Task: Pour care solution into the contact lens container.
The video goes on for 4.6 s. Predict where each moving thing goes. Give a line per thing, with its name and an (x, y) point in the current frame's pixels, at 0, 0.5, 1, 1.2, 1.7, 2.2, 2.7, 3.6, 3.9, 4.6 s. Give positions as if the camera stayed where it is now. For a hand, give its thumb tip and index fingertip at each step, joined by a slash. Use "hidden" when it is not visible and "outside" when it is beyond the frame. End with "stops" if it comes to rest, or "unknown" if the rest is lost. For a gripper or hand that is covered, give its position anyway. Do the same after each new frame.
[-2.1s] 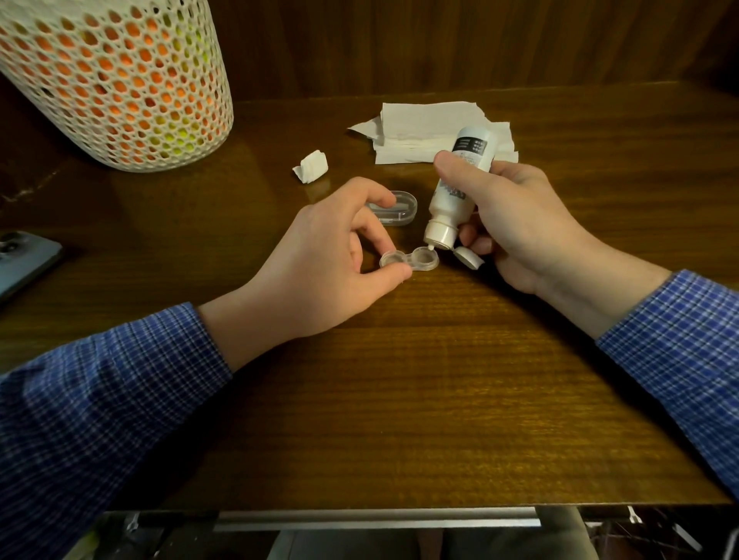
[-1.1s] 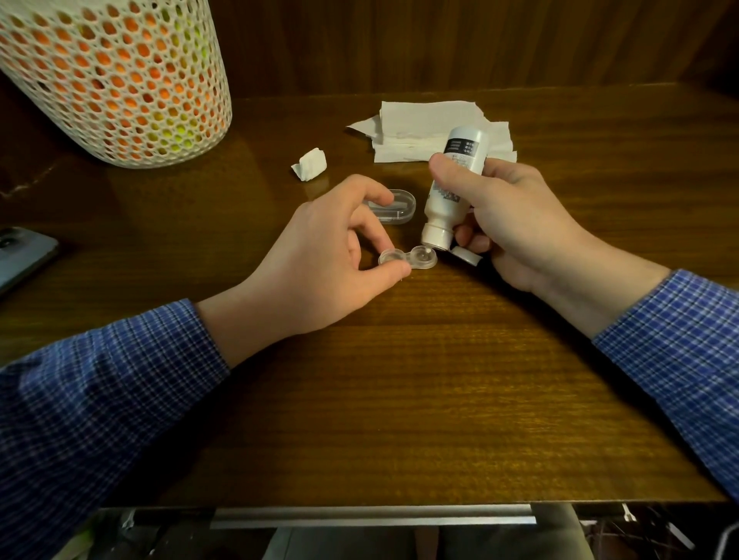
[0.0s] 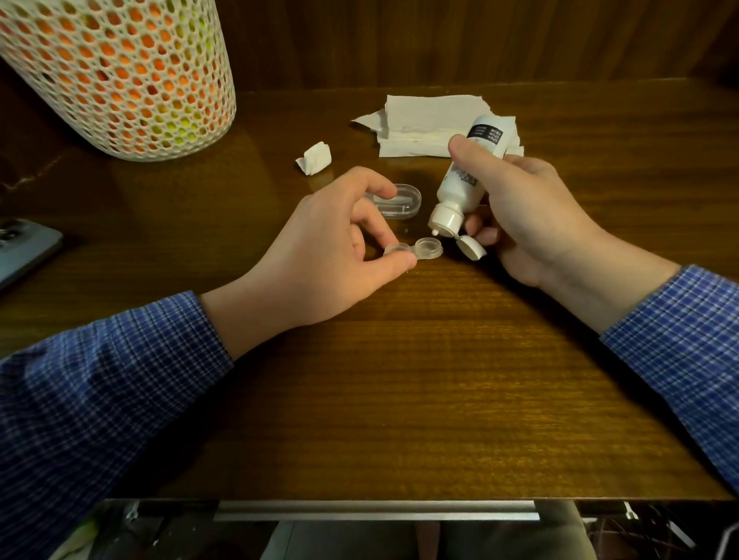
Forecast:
white care solution bottle: (470, 173) (461, 179) (461, 178) (459, 178) (465, 179) (470, 175) (461, 180) (418, 159) (418, 160) (462, 180)
left hand: (417, 252)/(399, 188) (417, 258)/(400, 190) (417, 257)/(400, 190) (418, 258)/(401, 190) (417, 255)/(399, 190) (417, 263)/(402, 192) (416, 262)/(401, 191) (407, 262)/(395, 190) (408, 263)/(394, 189) (418, 214)/(436, 129)
right hand: (450, 138)/(451, 167) (439, 144)/(438, 163) (438, 146)/(440, 163) (437, 146)/(439, 164) (442, 146)/(444, 175) (449, 141)/(451, 170) (437, 147)/(439, 161) (387, 128)/(399, 118) (392, 130)/(399, 133) (436, 143)/(405, 212)

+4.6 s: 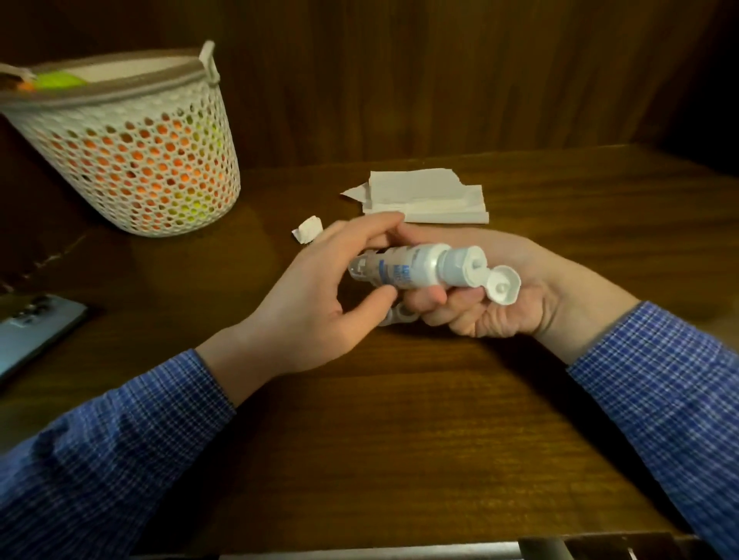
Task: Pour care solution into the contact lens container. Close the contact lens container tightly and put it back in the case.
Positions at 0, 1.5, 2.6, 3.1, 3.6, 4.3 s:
white care solution bottle: (416, 266) (396, 247) outside outside outside outside
left hand: (392, 283)/(402, 216) (383, 277)/(383, 240) (719, 247)/(717, 237) (720, 257)/(692, 228) (431, 210)/(431, 197) (389, 324)/(389, 272)
right hand: (399, 231)/(380, 283) (431, 191)/(408, 218) (726, 213)/outside (708, 246)/outside (517, 291)/(533, 267) (480, 287)/(468, 273)

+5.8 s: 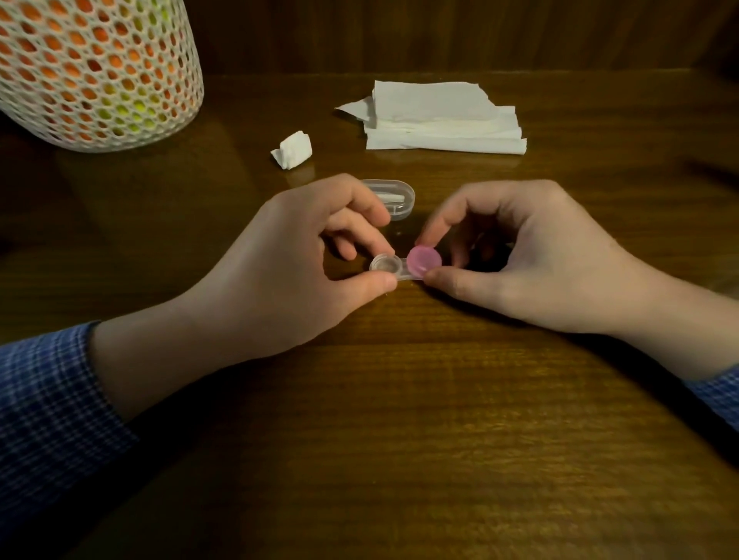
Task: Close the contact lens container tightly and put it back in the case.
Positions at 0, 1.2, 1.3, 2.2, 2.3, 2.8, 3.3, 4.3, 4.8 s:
left hand: (403, 284)/(397, 220) (405, 285)/(398, 225) (405, 283)/(398, 223) (403, 282)/(394, 223) (403, 283)/(394, 224) (406, 284)/(397, 227) (405, 283)/(395, 227) (408, 278)/(397, 218) (407, 279)/(395, 205)
right hand: (424, 279)/(422, 251) (424, 280)/(411, 264) (426, 278)/(410, 262) (417, 280)/(407, 264) (416, 283)/(409, 267) (422, 280)/(409, 270) (416, 280)/(406, 270) (408, 284)/(414, 276) (406, 285)/(416, 276)

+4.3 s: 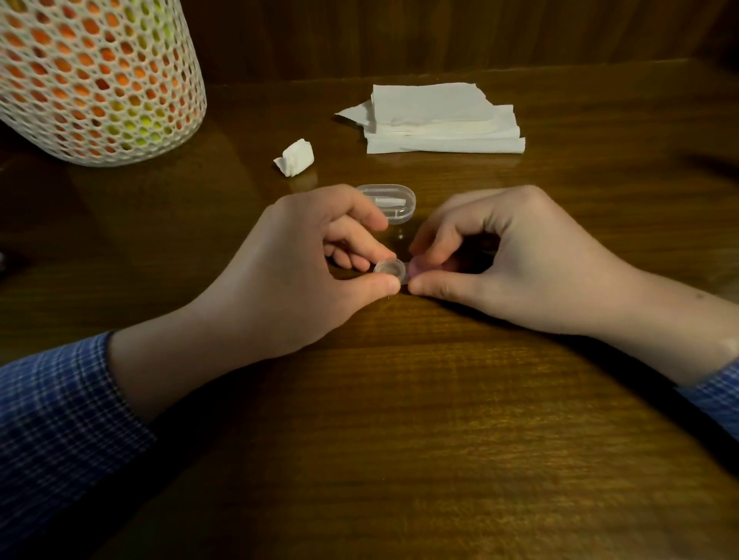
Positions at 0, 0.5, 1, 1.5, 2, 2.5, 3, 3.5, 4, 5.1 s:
pink screw cap: (420, 268) (419, 266) (421, 266) (417, 270) (418, 268) (424, 253) (406, 251) (389, 262) (390, 270) (393, 271)
pink screw cap: hidden hidden hidden hidden hidden hidden hidden hidden (482, 215) (465, 225)
left hand: (411, 281)/(398, 223) (410, 282)/(396, 210) (410, 282)/(396, 209) (410, 281)/(397, 220) (401, 283)/(393, 213) (412, 297)/(401, 193) (407, 305)/(407, 196) (397, 291)/(400, 213) (395, 281)/(404, 266) (397, 285)/(404, 269)
right hand: (411, 287)/(417, 279) (409, 288)/(418, 279) (418, 286)/(426, 281) (413, 287)/(422, 287) (411, 283)/(419, 285) (412, 265)/(442, 257) (402, 302)/(414, 243) (417, 285)/(414, 240) (503, 200)/(503, 176) (457, 243)/(453, 219)

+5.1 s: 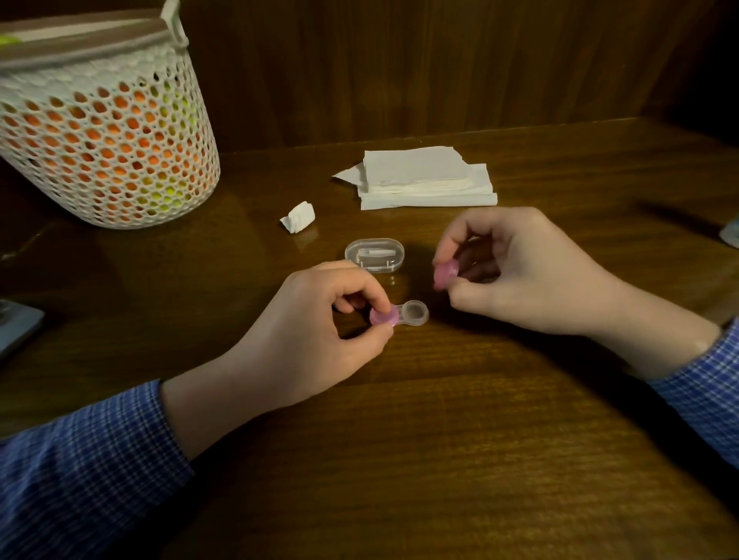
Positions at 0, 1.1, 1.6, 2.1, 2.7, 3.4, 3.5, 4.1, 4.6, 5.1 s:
pink screw cap: (446, 274) (414, 312) (414, 310) (411, 310) (411, 315) (411, 316) (407, 311) (404, 309) (400, 309) (411, 315)
right hand: (440, 289)/(435, 269) (409, 332)/(407, 314) (401, 326)/(405, 312) (399, 331)/(412, 322) (414, 331)/(406, 325) (414, 331)/(411, 327) (400, 329)/(408, 323) (399, 325)/(404, 324) (393, 323)/(397, 323) (412, 261)/(417, 255)

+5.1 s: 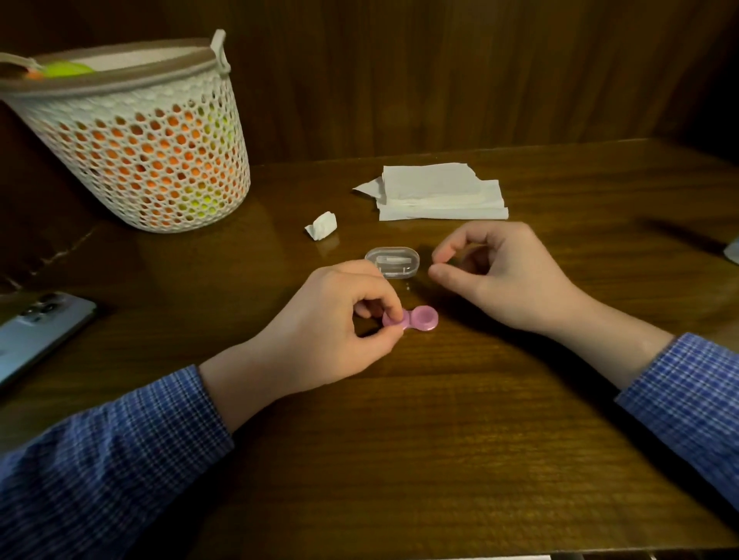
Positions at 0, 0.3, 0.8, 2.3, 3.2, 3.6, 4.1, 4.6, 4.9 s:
translucent two-well contact lens container: (411, 320) (410, 320) (410, 320) (410, 320) (412, 322) (405, 298) (394, 296) (398, 293) (397, 291)
pink screw cap: (396, 318) (396, 318) (396, 318) (396, 318) (398, 320) (391, 297) (382, 294) stops
pink screw cap: (425, 318) (424, 318) (424, 318) (424, 318) (426, 319) (418, 294) (406, 295) (410, 292) (409, 289)
clear oval hinged case: (393, 262) (392, 262) (390, 260) (401, 275) (387, 279) (391, 285) stops
left hand: (402, 330)/(407, 319) (366, 274)/(363, 222) (384, 274)/(373, 227) (386, 293)/(376, 226) (381, 306)/(368, 236) (387, 314)/(380, 244) (386, 313)/(379, 245) (390, 307)/(388, 267) (386, 300)/(390, 284)
right hand: (427, 268)/(432, 262) (395, 280)/(396, 256) (393, 273)/(387, 255) (423, 224)/(411, 243) (423, 333)/(417, 322) (415, 299)/(403, 290) (410, 295)/(399, 294) (420, 267)/(409, 251) (416, 291)/(402, 285)

